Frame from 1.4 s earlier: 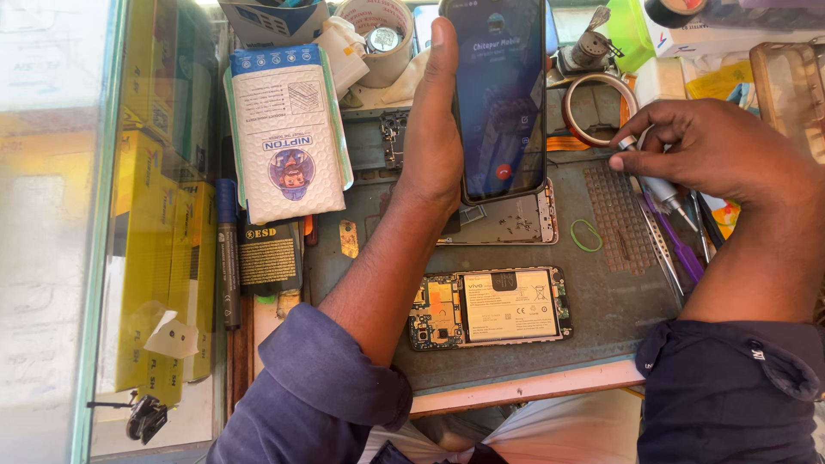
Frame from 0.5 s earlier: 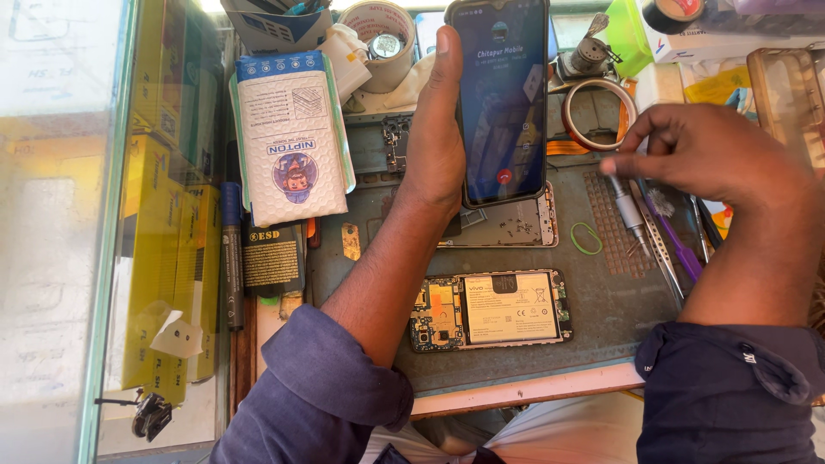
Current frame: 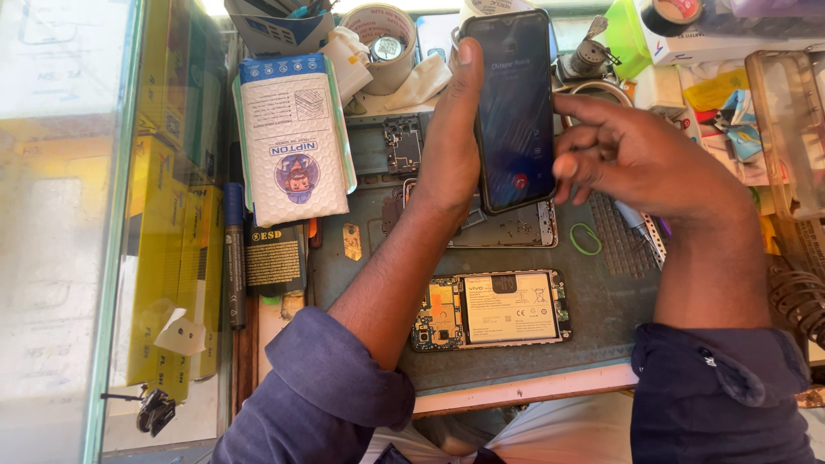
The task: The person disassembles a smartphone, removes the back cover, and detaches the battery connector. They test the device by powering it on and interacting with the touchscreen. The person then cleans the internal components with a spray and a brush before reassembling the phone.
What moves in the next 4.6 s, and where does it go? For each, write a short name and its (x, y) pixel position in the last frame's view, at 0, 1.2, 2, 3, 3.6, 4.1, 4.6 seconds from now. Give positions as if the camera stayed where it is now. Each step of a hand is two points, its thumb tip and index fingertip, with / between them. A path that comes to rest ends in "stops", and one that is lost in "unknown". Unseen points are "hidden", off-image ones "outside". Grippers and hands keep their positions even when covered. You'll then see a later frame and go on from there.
black smartphone: (512, 111) (541, 112) (669, 141) (266, 370) (243, 379) (275, 298) (300, 267)
left hand: (459, 50)/(526, 53) (489, 64)/(562, 52) (598, 181)/(605, 132) (573, 320)/(544, 251) (556, 321)/(529, 253) (549, 319)/(516, 248) (547, 316)/(511, 248)
right hand: (561, 166)/(546, 101) (542, 173)/(544, 106) (614, 225)/(625, 86) (292, 453)/(271, 330) (276, 452)/(260, 330) (297, 396)/(294, 267) (319, 345)/(322, 237)

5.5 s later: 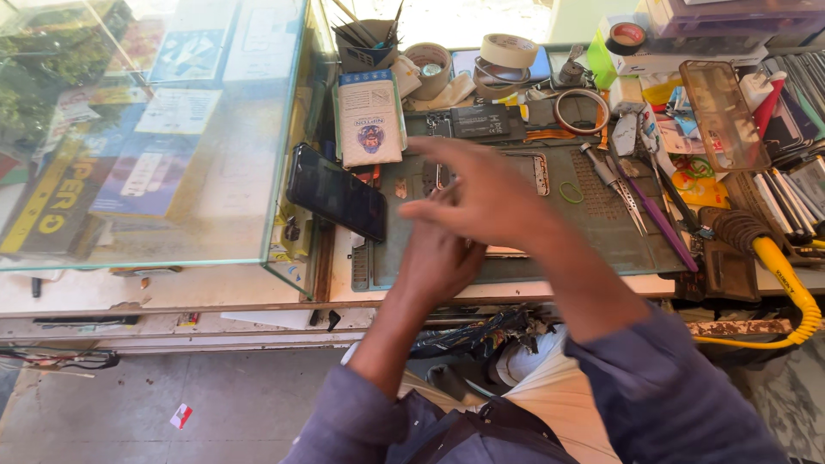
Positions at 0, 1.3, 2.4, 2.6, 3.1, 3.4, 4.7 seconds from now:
left hand: (486, 235)/(487, 198) (493, 276)/(473, 192) (490, 223)/(485, 212) (489, 224)/(478, 218) (485, 223)/(475, 219) (487, 223)/(476, 220) (373, 270)/(319, 232)
right hand: (407, 216)/(411, 140) (527, 277)/(522, 211) (515, 278)/(524, 221) stops

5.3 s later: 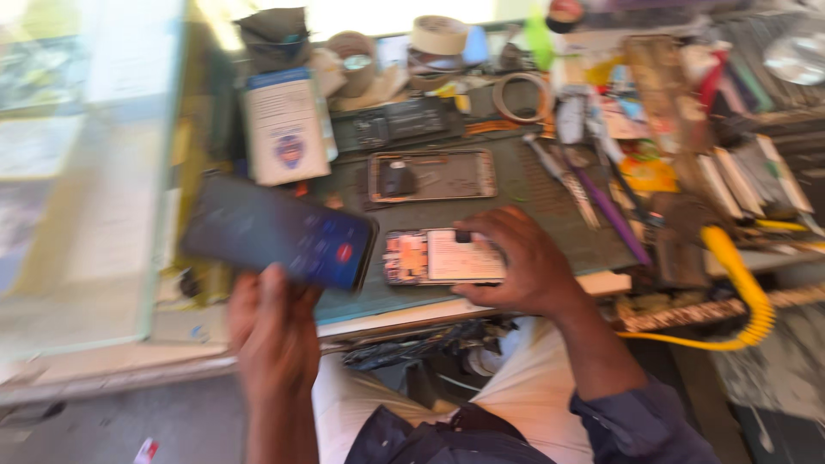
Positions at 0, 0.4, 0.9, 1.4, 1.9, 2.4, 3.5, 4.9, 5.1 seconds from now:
black smartphone: (280, 233) hidden hidden hidden (186, 387) (409, 286) (398, 294) outside outside
backless smartphone with exposed battery: (446, 256) (447, 256) (447, 257) (448, 259) (445, 261) (468, 260) (458, 262) (467, 258) (471, 254)
left hand: (283, 264)/(285, 236) (324, 299)/(332, 268) (312, 323)/(324, 285) (309, 326)/(323, 287) (293, 333)/(310, 288) (369, 306)/(390, 270) (425, 343)/(368, 259) outside/(784, 85) outside
right hand: (461, 291)/(461, 227) (461, 289)/(464, 225) (459, 292)/(464, 229) (461, 292)/(463, 230) (458, 294)/(461, 234) (471, 291)/(462, 232) (457, 293)/(459, 233) (483, 294)/(481, 228) (482, 290)/(482, 223)

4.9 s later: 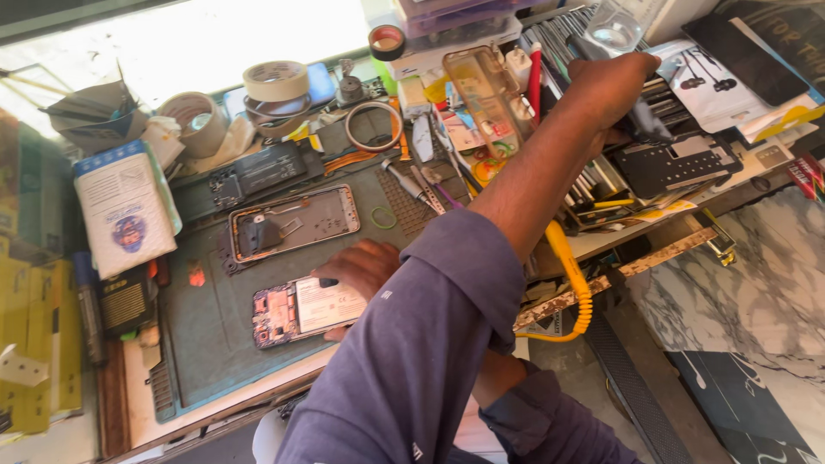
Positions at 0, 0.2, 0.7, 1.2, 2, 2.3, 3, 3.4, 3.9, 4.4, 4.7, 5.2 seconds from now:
black smartphone: (634, 113) (635, 122) (564, 118) (564, 118) (564, 118) hidden hidden hidden hidden hidden hidden hidden
backless smartphone with exposed battery: (309, 309) (312, 305) (285, 315) outside outside outside outside outside outside outside stops
left hand: (652, 60)/(583, 74) (655, 59)/(650, 78) (413, 267)/(412, 209) outside/(184, 442) outside/(180, 451) outside/(200, 441) outside/(209, 442) outside/(212, 441) outside/(212, 447) outside/(211, 448) outside/(213, 451) outside/(213, 451)
right hand: (334, 342)/(320, 275) (331, 338)/(318, 270) (332, 319)/(319, 273) outside/(261, 440) outside outside outside outside outside outside stops

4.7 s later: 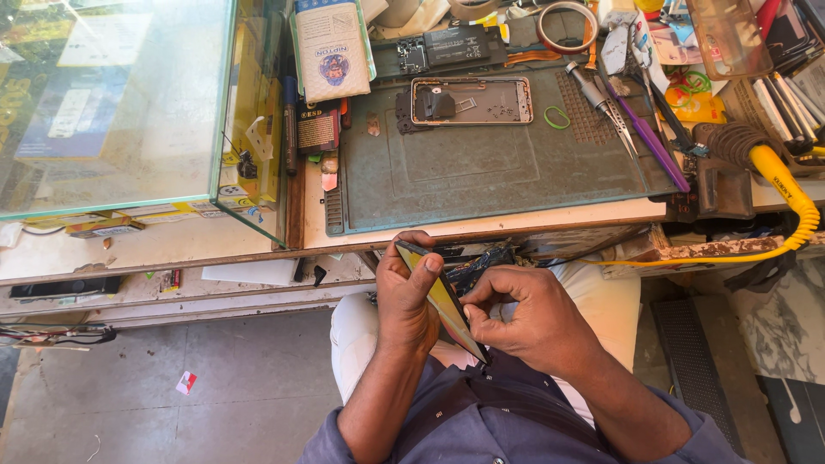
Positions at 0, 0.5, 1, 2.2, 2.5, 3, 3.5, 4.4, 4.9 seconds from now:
backless smartphone with exposed battery: (442, 299) (444, 301) (444, 301) (445, 300) (444, 292) (458, 272) stops
left hand: (436, 262)/(425, 242) (439, 259)/(426, 242) (438, 257)/(427, 240) (440, 256)/(431, 240) (434, 242)/(424, 234) (396, 230)/(426, 218) (389, 240)/(462, 217) (398, 241)/(475, 226) (395, 242)/(467, 225)
right hand: (472, 316)/(473, 308) (473, 316)/(474, 309) (473, 315)/(472, 306) (472, 316)/(468, 305) (475, 297)/(466, 290) (490, 285)/(479, 274) (492, 278)/(475, 273) (501, 299)/(489, 232) (481, 332)/(470, 276)

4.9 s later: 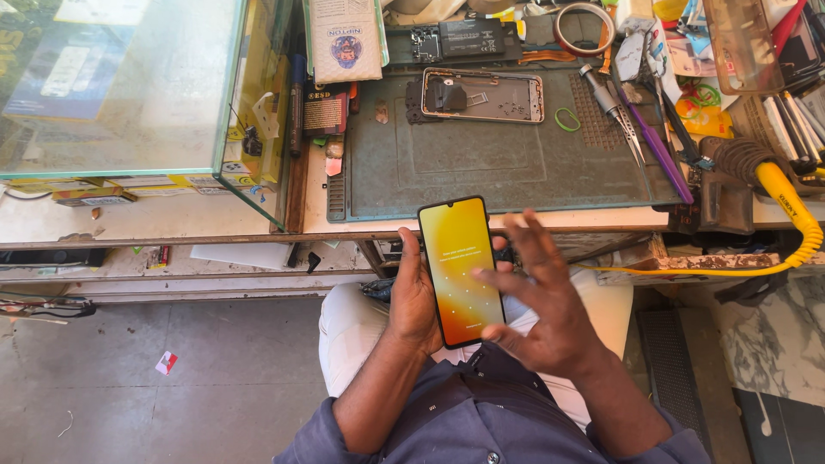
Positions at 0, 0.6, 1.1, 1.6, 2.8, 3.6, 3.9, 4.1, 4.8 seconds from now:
backless smartphone with exposed battery: (462, 272) (460, 272) (463, 273) (461, 272) (456, 260) (450, 130) (455, 133) (453, 134) (455, 140)
left hand: (399, 235)/(473, 222) (397, 230)/(472, 224) (399, 234)/(471, 226) (399, 230)/(474, 224) (393, 219)/(475, 208) (386, 90)/(473, 83) (393, 91)/(474, 83) (393, 91)/(478, 89) (396, 102)/(443, 105)
right hand: (483, 331)/(474, 274) (461, 360)/(446, 299) (463, 354)/(454, 279) (462, 362)/(449, 309) (519, 277)/(515, 232) (511, 153)/(508, 113) (494, 158)/(501, 117) (491, 160)/(499, 121) (496, 159)/(498, 129)

